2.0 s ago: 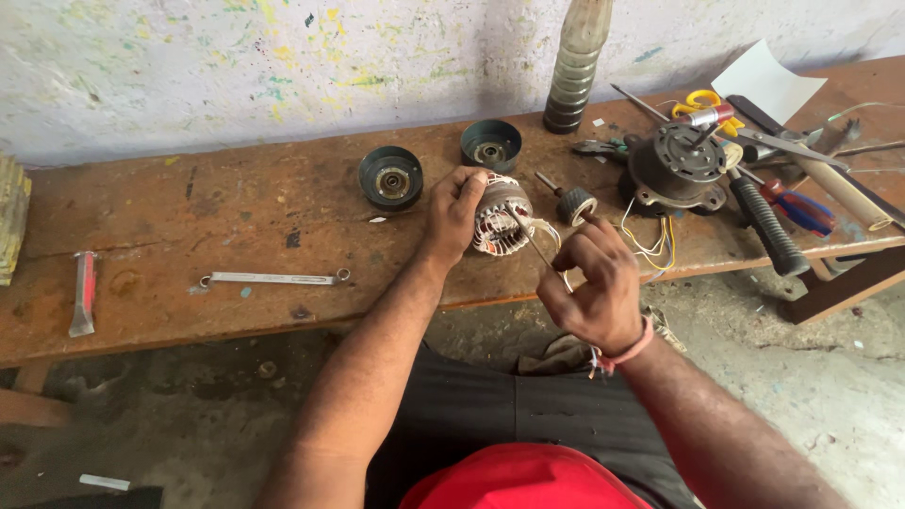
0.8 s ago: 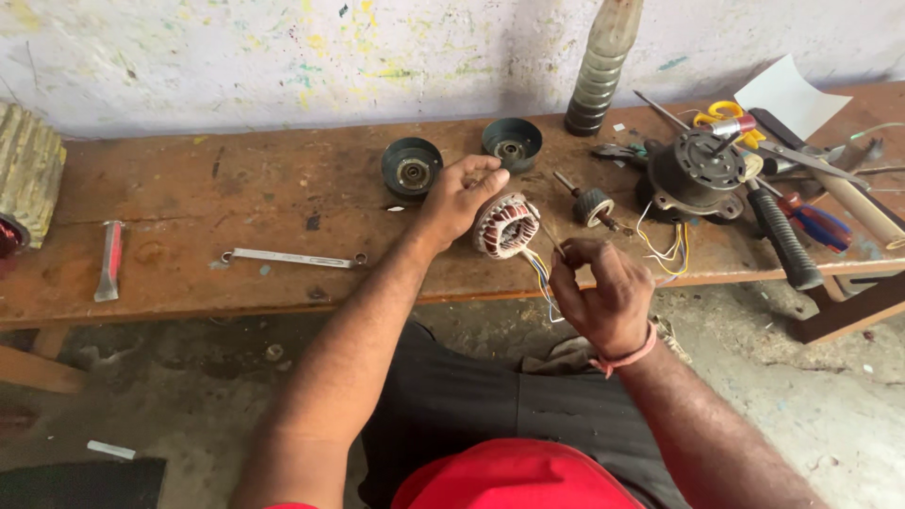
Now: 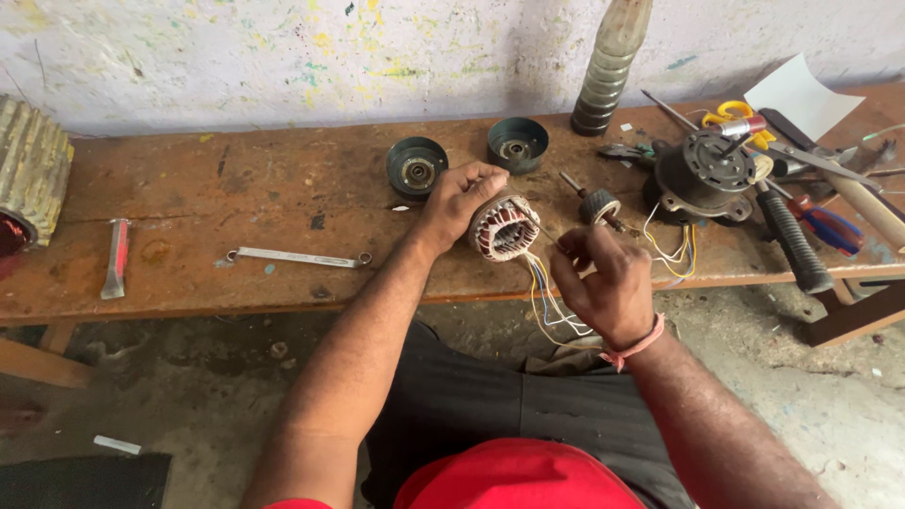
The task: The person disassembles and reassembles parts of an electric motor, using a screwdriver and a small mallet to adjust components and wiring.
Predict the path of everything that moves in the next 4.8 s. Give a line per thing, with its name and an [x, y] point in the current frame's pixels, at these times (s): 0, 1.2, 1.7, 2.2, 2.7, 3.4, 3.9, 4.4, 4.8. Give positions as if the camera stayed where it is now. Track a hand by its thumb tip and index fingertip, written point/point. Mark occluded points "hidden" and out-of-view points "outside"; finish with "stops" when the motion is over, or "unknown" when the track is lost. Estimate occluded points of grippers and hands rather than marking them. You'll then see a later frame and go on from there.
wound motor stator with lead wires: [503, 226] [503, 214] [501, 203] [503, 206] [500, 229] [494, 222] [494, 232] stops
long thin metal bolt: [543, 232] [535, 248] [527, 243] [527, 251] [526, 259] [515, 236] [503, 247] stops
left hand: [498, 178]/[504, 179] [512, 223]/[490, 164] [511, 223]/[494, 164] [513, 222]/[497, 165] [489, 218]/[483, 176] [485, 218]/[484, 177] [487, 185]/[493, 183] [490, 176]/[490, 177] [488, 181]/[492, 184]
right hand: [554, 249]/[566, 247] [536, 220]/[517, 185] [520, 220]/[511, 184] [518, 220]/[514, 186] [544, 280]/[563, 263] [519, 263]/[528, 258] [505, 187]/[496, 186] [505, 181]/[497, 187] [496, 180]/[487, 188]

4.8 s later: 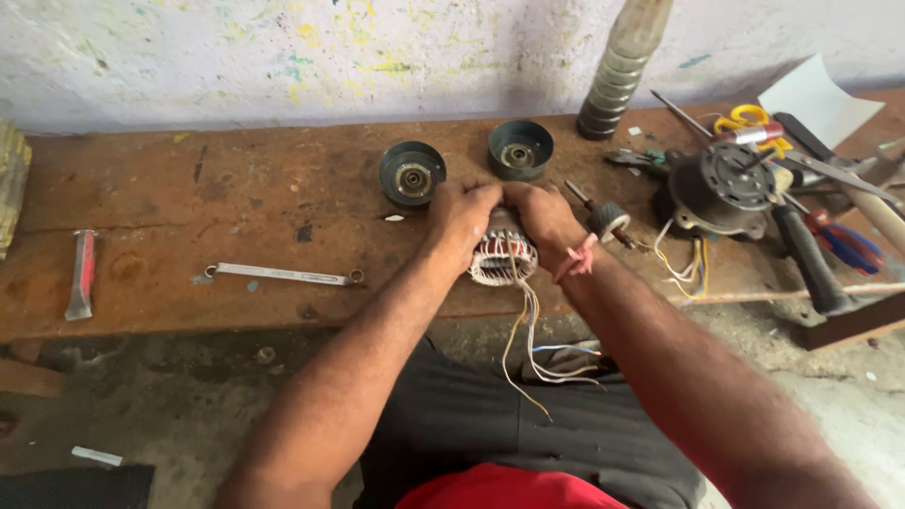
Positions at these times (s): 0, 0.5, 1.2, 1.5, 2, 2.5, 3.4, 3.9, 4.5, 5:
wound motor stator with lead wires: [503, 247] [508, 231] [505, 244] [506, 242] [529, 251] [528, 253] [518, 257] stops
long thin metal bolt: [512, 260] [528, 248] [506, 227] [513, 226] [580, 304] [643, 324] [578, 303] [576, 299] [568, 291] [558, 297]
left hand: [497, 189]/[501, 192] [484, 189]/[491, 188] [477, 208]/[493, 206] [479, 207]/[468, 172] [509, 202]/[509, 187] [506, 241]/[507, 184] [551, 216]/[534, 189] [548, 221]/[541, 192] stops
right hand: [506, 189]/[496, 197] [559, 247]/[568, 239] [515, 263]/[541, 270] [530, 259]/[552, 266] [591, 318]/[608, 327] [684, 374]/[699, 385] [588, 356]/[603, 357] [592, 341]/[603, 341] [593, 336]/[602, 342] [570, 340]/[585, 341]

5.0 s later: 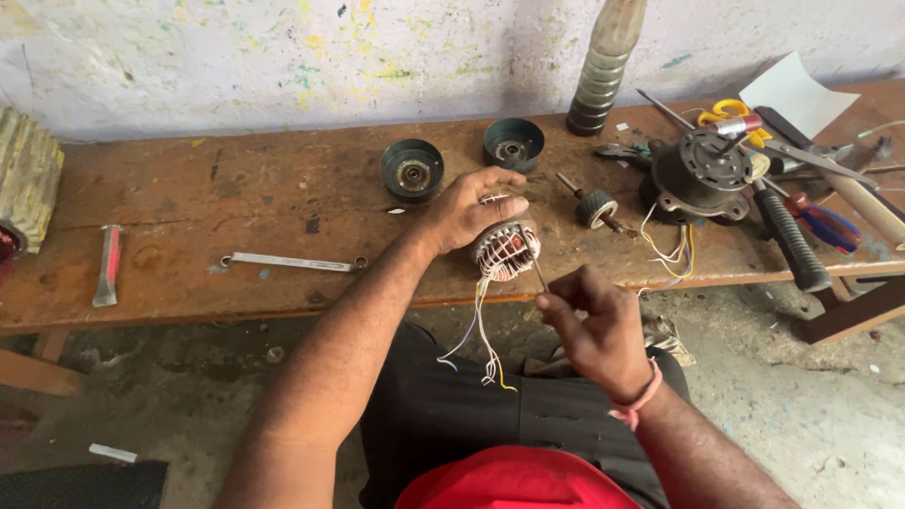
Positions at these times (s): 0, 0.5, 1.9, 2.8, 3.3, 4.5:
wound motor stator with lead wires: [503, 240] [500, 240] [503, 217] [500, 235] [502, 239] [493, 234]
long thin metal bolt: [534, 262] [527, 258] [521, 267] [519, 260] [519, 253] [514, 248]
left hand: [523, 204]/[524, 181] [517, 206]/[519, 181] [508, 240]/[485, 177] [508, 245]/[480, 188] [499, 192]/[504, 196] [471, 194]/[474, 211]
right hand: [546, 298]/[559, 298] [535, 292]/[549, 294] [522, 233]/[518, 189] [522, 282]/[533, 273] [528, 190]/[512, 185] [531, 271]/[545, 263]

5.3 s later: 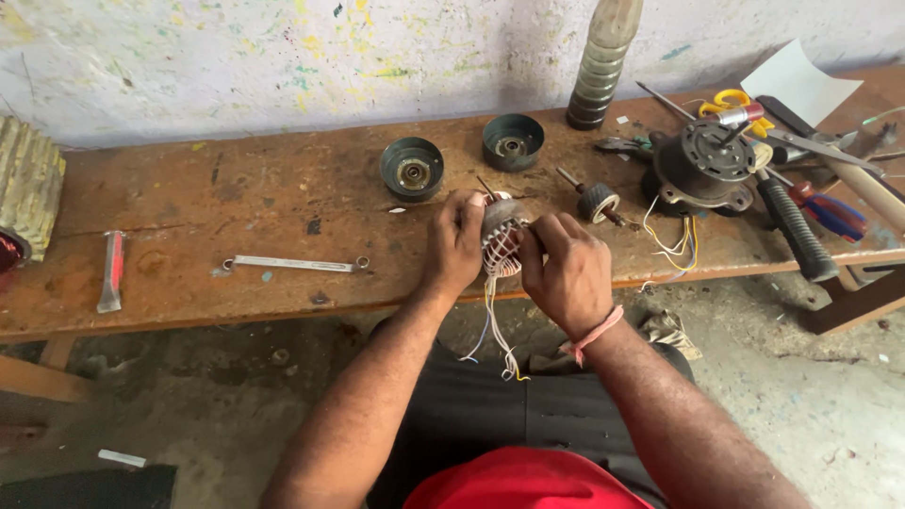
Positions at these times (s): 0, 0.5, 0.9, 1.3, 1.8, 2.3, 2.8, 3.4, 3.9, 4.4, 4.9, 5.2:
wound motor stator with lead wires: [502, 235] [518, 227] [525, 223] [517, 235] [518, 233] [516, 235] [505, 233] [499, 219] [498, 221] [499, 229] [501, 233] [510, 231]
long thin metal bolt: [503, 206] [601, 279] [589, 271] [547, 253] [534, 257] [536, 254] [523, 249] [519, 247] [518, 250] [516, 249] [516, 251] [527, 246]
left hand: [480, 199]/[488, 205] [498, 177]/[497, 174] [515, 195]/[514, 166] [523, 188]/[514, 166] [524, 185]/[514, 168] [530, 189]/[520, 169] [504, 204]/[481, 166] [504, 241]/[483, 172] [507, 239]/[481, 169] [499, 239]/[482, 183] [477, 217]/[490, 193] [492, 190]/[499, 185]
right hand: [521, 231]/[534, 239] [636, 318]/[642, 325] [618, 311]/[626, 320] [571, 283]/[581, 292] [542, 294]/[559, 308] [545, 284]/[561, 291] [546, 227]/[543, 180] [515, 230]/[500, 181] [512, 229]/[493, 186] [532, 268]/[542, 271] [541, 243]/[549, 249] [510, 183]/[500, 183]

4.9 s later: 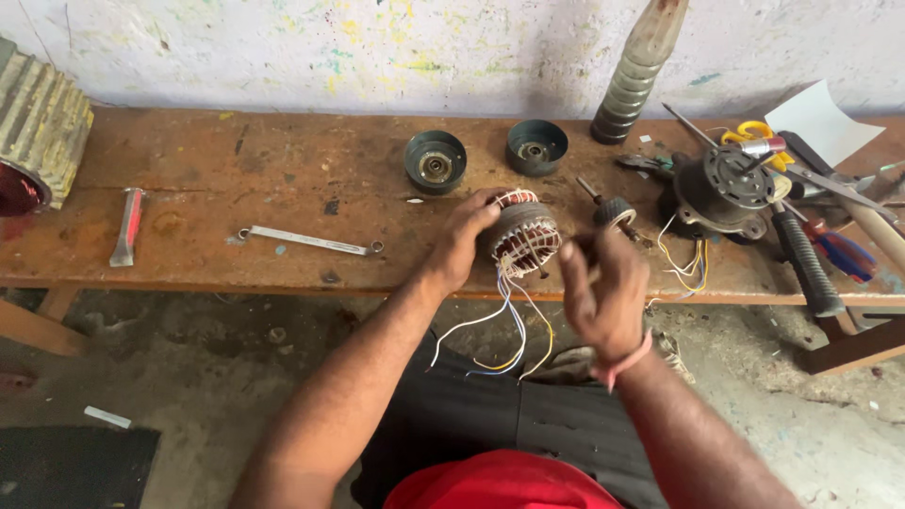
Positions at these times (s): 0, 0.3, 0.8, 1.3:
left hand: [499, 213]/[513, 192] [514, 190]/[521, 186] [527, 182]/[528, 177] [522, 186]/[531, 180]
right hand: [564, 243]/[571, 251] [534, 184]/[523, 183] [533, 185]/[529, 187] [525, 198]/[517, 186]

